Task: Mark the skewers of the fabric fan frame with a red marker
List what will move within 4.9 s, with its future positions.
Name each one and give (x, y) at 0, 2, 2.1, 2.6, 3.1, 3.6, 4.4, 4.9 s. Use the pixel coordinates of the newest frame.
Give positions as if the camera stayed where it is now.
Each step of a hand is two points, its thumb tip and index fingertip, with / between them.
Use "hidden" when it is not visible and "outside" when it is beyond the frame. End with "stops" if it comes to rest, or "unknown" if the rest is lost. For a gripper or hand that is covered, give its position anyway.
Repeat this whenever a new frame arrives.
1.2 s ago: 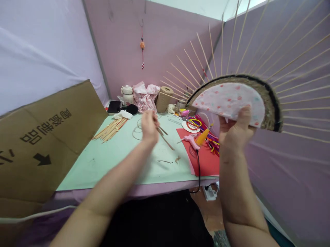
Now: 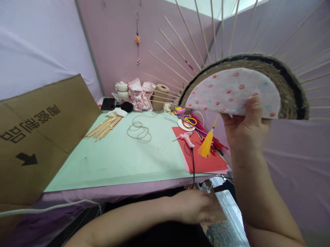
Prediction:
fabric fan frame with skewers and tassel: (235, 91) (242, 81) (239, 79) (194, 85) (159, 102) (153, 116) (152, 121) (146, 134)
loose length of twine: (139, 130) (173, 101) (171, 103) hidden hidden hidden hidden hidden
left hand: (217, 227)/(222, 211) (178, 98)/(176, 93) (177, 100)/(176, 96) (172, 113)/(171, 108) (163, 110)/(155, 101) (137, 120)/(139, 118) (130, 126)/(134, 121) (124, 140)/(127, 134)
right hand: (250, 99)/(253, 95) (245, 82)/(253, 81) (242, 82)/(249, 80) (196, 87)/(198, 84) (156, 108)/(156, 98) (159, 131)/(157, 120) (148, 151)/(145, 148) (187, 141)/(188, 137)

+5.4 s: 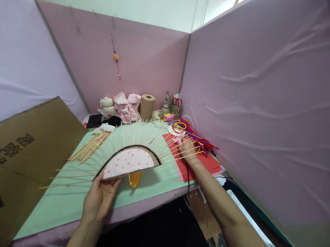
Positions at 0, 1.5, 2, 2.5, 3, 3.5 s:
fabric fan frame with skewers and tassel: (129, 161) (124, 169) (136, 164) (147, 166) (145, 170) (145, 170)
pink hot glue gun: (178, 141) (194, 134) (229, 137) (210, 140) (189, 143) (123, 159)
left hand: (107, 172)/(111, 162) (99, 177)/(105, 165) (116, 171)/(121, 164) (128, 176)/(136, 176) (132, 187)/(139, 180) (126, 197)/(125, 183)
right hand: (180, 143)/(180, 140) (197, 140)/(195, 142) (229, 151)/(228, 150) (211, 155)/(210, 151) (191, 159)/(191, 154) (126, 172)/(125, 167)

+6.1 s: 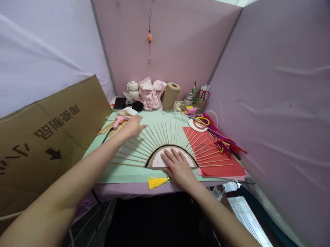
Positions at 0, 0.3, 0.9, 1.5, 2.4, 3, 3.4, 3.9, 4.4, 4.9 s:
clear plastic ruler: (181, 119) (181, 119) (181, 119) (181, 119) (181, 119) (181, 119) (181, 119) (177, 119) (175, 116) (177, 96)
left hand: (152, 128)/(149, 120) (171, 142)/(167, 132) (170, 140)/(167, 131) (170, 168)/(169, 149) (208, 166)/(199, 170) (206, 180)/(199, 181) (206, 181)/(200, 181) (206, 181)/(200, 182) (205, 182)/(200, 183) (198, 165)/(199, 166)
right hand: (164, 167)/(161, 155) (161, 169)/(158, 155) (162, 169)/(160, 155) (175, 172)/(178, 151) (220, 114)/(215, 117) (177, 121)/(178, 118) (178, 122)/(179, 119) (178, 121)/(177, 118) (178, 118)/(174, 116) (180, 91)/(179, 90)

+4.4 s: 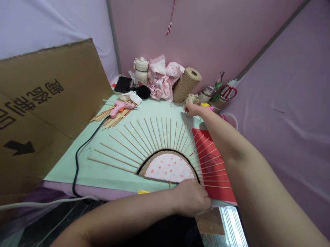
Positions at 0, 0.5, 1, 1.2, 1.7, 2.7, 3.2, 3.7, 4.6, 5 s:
clear plastic ruler: (186, 114) (200, 92) (149, 145) (129, 146) (123, 183) (113, 192) (118, 195) (116, 194) (96, 192) (102, 188)
left hand: (209, 207)/(202, 204) (209, 191)/(207, 190) (158, 143)/(157, 140) (145, 141)/(144, 138) (136, 160)/(124, 153) (124, 180)/(130, 168) (125, 179)/(129, 167) (124, 178)/(127, 167) (87, 168)/(94, 158) (100, 159)/(104, 152)
right hand: (188, 116)/(184, 112) (204, 83)/(202, 81) (158, 119)/(153, 115) (160, 129)/(158, 122) (139, 175)/(137, 159) (140, 175)/(135, 165) (152, 182)/(144, 175) (150, 182)/(143, 175) (145, 182)/(139, 174) (145, 182)/(139, 173)

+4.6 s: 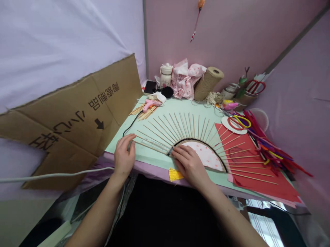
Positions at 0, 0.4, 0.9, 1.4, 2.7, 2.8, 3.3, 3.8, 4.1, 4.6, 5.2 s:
left hand: (133, 142)/(137, 136) (140, 139)/(141, 135) (140, 139)/(141, 135) (140, 145)/(142, 139) (138, 153)/(143, 151) (143, 157)/(148, 155) (147, 150)/(149, 141) (150, 148)/(153, 135) stops

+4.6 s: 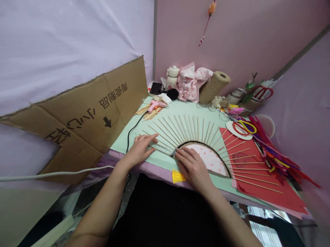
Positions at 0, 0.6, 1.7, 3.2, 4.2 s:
clear plastic ruler: (162, 149) (162, 149) (162, 149) (162, 149) (171, 150)
left hand: (155, 148)/(159, 135) (155, 148)/(158, 135) (155, 148)/(158, 134) (127, 152)/(120, 140) (166, 150)/(171, 148)

